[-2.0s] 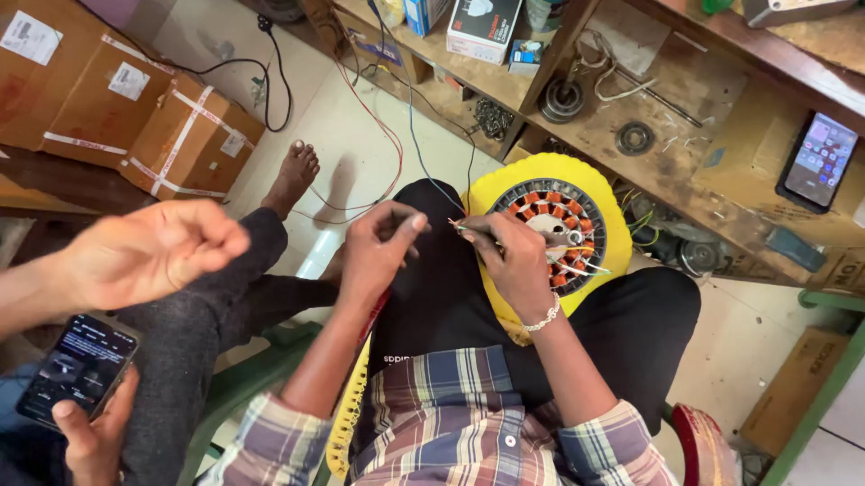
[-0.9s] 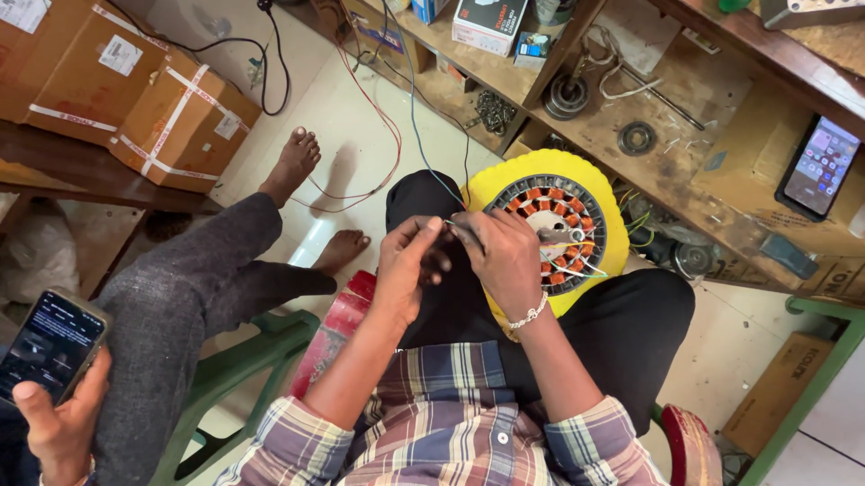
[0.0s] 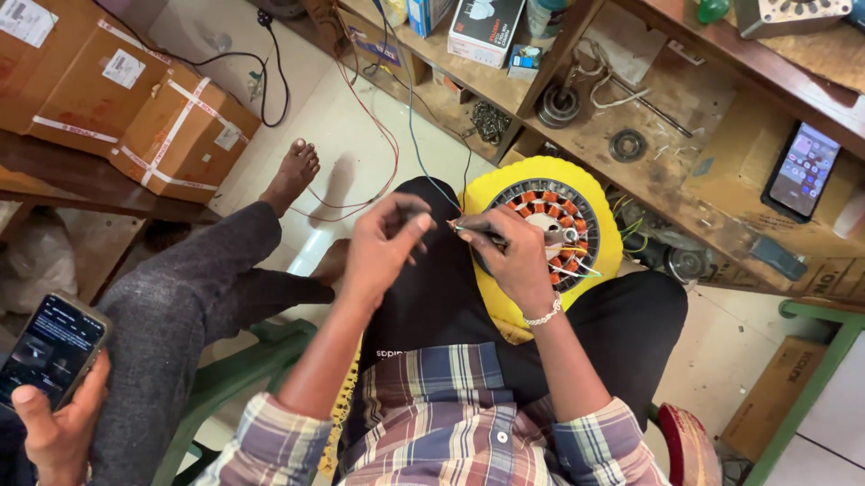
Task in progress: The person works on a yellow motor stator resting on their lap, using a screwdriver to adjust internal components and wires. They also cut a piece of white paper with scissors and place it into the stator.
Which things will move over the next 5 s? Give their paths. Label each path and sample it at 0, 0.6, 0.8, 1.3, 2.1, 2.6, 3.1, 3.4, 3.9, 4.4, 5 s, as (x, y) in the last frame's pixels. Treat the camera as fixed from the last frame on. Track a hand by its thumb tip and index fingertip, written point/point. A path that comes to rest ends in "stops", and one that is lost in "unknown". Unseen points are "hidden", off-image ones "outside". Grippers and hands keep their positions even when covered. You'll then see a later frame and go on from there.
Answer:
round motor stator with copper coils: (542, 235) (542, 235) (542, 235) (542, 235) (542, 235) (542, 235) (542, 235) (542, 235) (542, 235) (561, 242) (563, 245)
red, yellow and green lead wires with white sleeves: (458, 227) (462, 230) (464, 239) (489, 226) (559, 225) (525, 243) (500, 261) (506, 251) (553, 262) (553, 262) (578, 245)
left hand: (426, 221)/(426, 212) (445, 243)/(446, 238) (445, 249)/(449, 245) (448, 240)/(456, 235) (424, 245)/(422, 246) (442, 262)/(443, 246) (459, 222)/(474, 220) (448, 233)/(458, 222) (410, 250)/(439, 244) (455, 203)/(492, 213) (531, 160)/(535, 147)
right hand: (466, 234)/(466, 221) (460, 246)/(462, 235) (463, 253)/(466, 241) (477, 243)/(481, 241) (572, 283)/(561, 274) (639, 296)/(634, 289) (634, 302)/(631, 293) (621, 310)/(615, 301) (626, 270)/(606, 263) (587, 280)/(579, 266) (577, 293)/(591, 267)

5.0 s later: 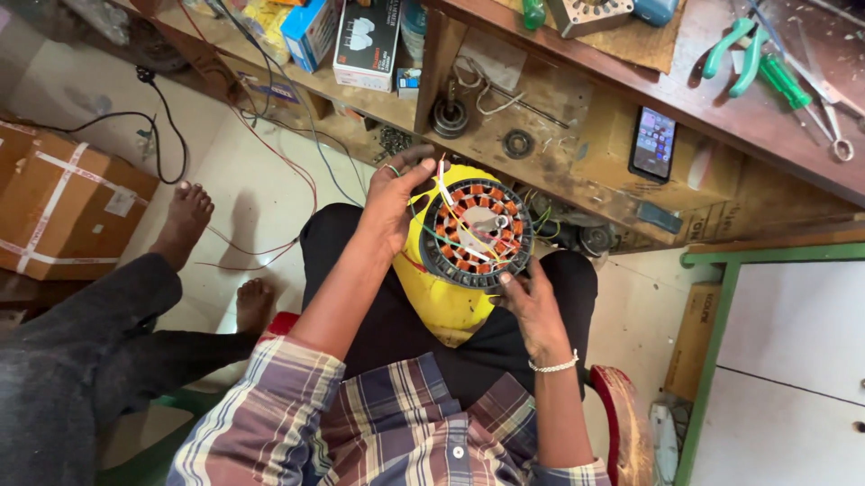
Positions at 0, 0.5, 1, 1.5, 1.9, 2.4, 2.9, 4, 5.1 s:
red, yellow and green lead wires with white sleeves: (453, 216) (474, 238) (450, 243) (464, 242) (469, 244) (469, 237) (468, 232) (468, 234) (479, 236)
left hand: (430, 162)/(432, 150) (404, 207)/(412, 202) (368, 214)/(375, 211) (390, 228)/(396, 224) (386, 230)/(393, 226) (382, 229)/(389, 225) (378, 227)/(383, 224) (377, 222)/(381, 219) (385, 234)/(387, 230)
right hand: (502, 275)/(510, 249) (572, 260)/(565, 252) (524, 266)/(515, 260) (552, 266)/(546, 260) (524, 269)/(526, 256) (506, 264)/(516, 255) (510, 262)/(515, 260) (561, 251)/(544, 249) (524, 254)/(522, 252)

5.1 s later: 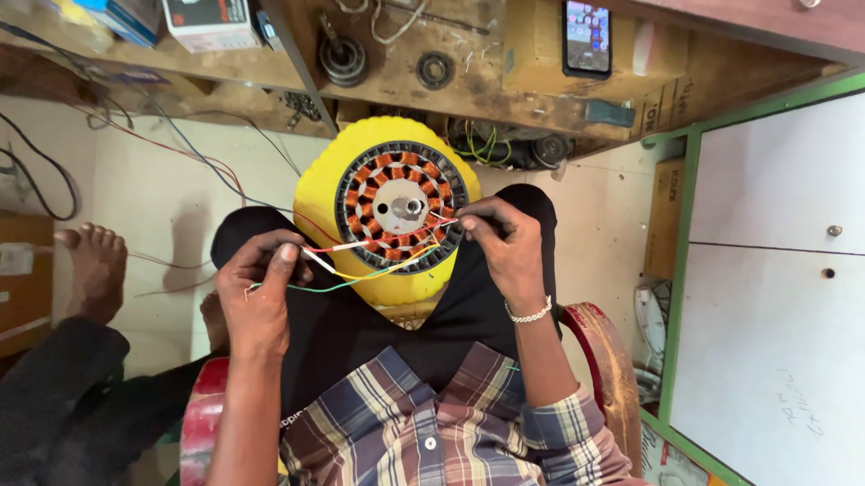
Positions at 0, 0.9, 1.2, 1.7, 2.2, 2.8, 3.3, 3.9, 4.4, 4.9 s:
red, yellow and green lead wires with white sleeves: (362, 265) (364, 269) (363, 262) (361, 269) (343, 277) (348, 280) (344, 276) (360, 265) (325, 246) (400, 242)
left hand: (293, 245)/(296, 237) (296, 244)/(299, 242) (293, 242)/(295, 237) (289, 244)/(293, 243) (313, 266)/(319, 261) (306, 267)/(307, 260) (307, 269)/(320, 261) (301, 273)/(310, 261) (243, 232)/(254, 225) (376, 242)/(368, 228)
right hand: (463, 219)/(462, 216) (465, 235)/(470, 224) (469, 226)/(475, 226) (559, 216)/(534, 217) (374, 278)/(372, 260) (358, 300)/(365, 262) (341, 287)/(361, 278) (437, 247)/(442, 235) (426, 250)/(433, 243) (452, 207)/(452, 194)

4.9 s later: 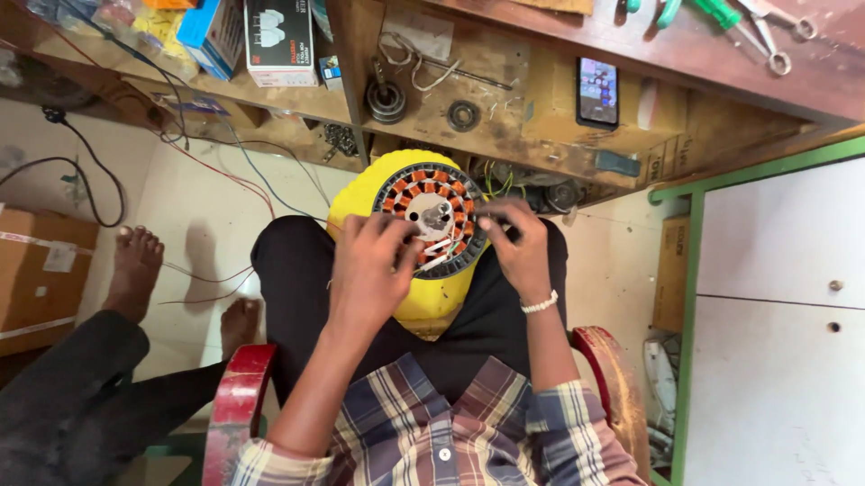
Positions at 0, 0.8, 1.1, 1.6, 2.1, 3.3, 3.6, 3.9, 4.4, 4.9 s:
round motor stator with copper coils: (430, 217) (446, 212) (449, 210) (454, 209) stops
red, yellow and green lead wires with white sleeves: (435, 250) (446, 248) (450, 247) (460, 251) (462, 242) (449, 251) (455, 245) (459, 245) stops
left hand: (417, 245)/(412, 231) (430, 254)/(432, 234) (441, 249)/(441, 229) (458, 243)/(458, 232) (459, 236)/(454, 229) (436, 250)/(433, 236) (455, 246)/(449, 232) (456, 243)/(453, 234) (460, 239)/(456, 231) (461, 246)/(462, 233)
right hand: (482, 223)/(483, 213) (501, 217)/(513, 208) (468, 246)/(476, 229) (465, 248)/(473, 225) (468, 240)/(479, 232) (467, 243)/(476, 237) (466, 245)/(478, 236) (468, 244)/(482, 238) (468, 252)/(477, 242) (471, 257)/(480, 233)

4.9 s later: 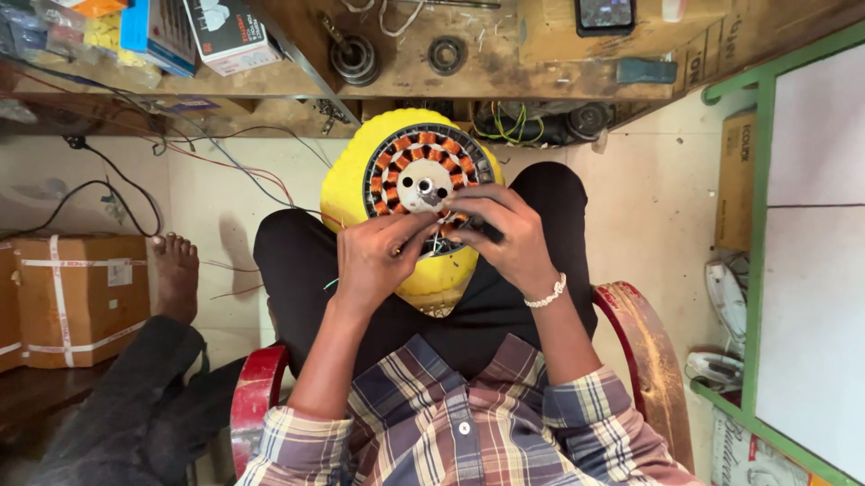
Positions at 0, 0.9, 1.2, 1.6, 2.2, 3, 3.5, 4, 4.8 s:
red, yellow and green lead wires with white sleeves: (439, 228) (419, 235) (420, 235) (420, 236) (423, 233) (430, 221) (408, 219) (409, 230) (416, 242)
left hand: (435, 228)/(432, 214) (406, 239)/(404, 221) (416, 237)/(405, 223) (413, 237)/(403, 222) (415, 251)/(407, 236) (421, 231)/(419, 216) (399, 249)/(393, 237) (397, 245)/(388, 239) (418, 246)/(411, 231)
right hand: (451, 236)/(455, 209) (436, 232)/(440, 222) (434, 230)/(438, 219) (427, 240)/(429, 223) (431, 239)/(438, 233) (464, 226)/(465, 219) (451, 239)/(449, 227) (437, 244)/(434, 233) (437, 244)/(435, 237)

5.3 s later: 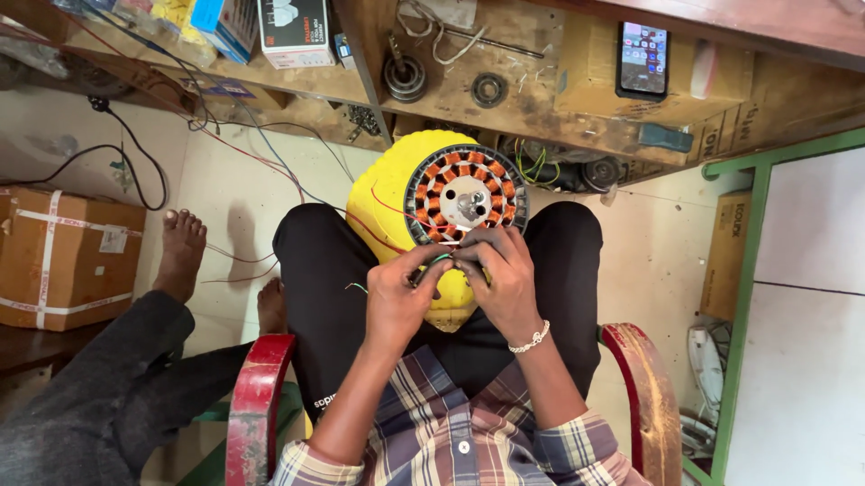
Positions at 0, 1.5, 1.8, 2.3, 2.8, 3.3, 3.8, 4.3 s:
left hand: (447, 262)/(443, 248) (456, 262)/(447, 245) (451, 263)/(443, 258) (455, 285)/(440, 256) (428, 304)/(425, 289) (433, 288)/(434, 277) (434, 284)/(432, 258) (440, 275)/(436, 265)

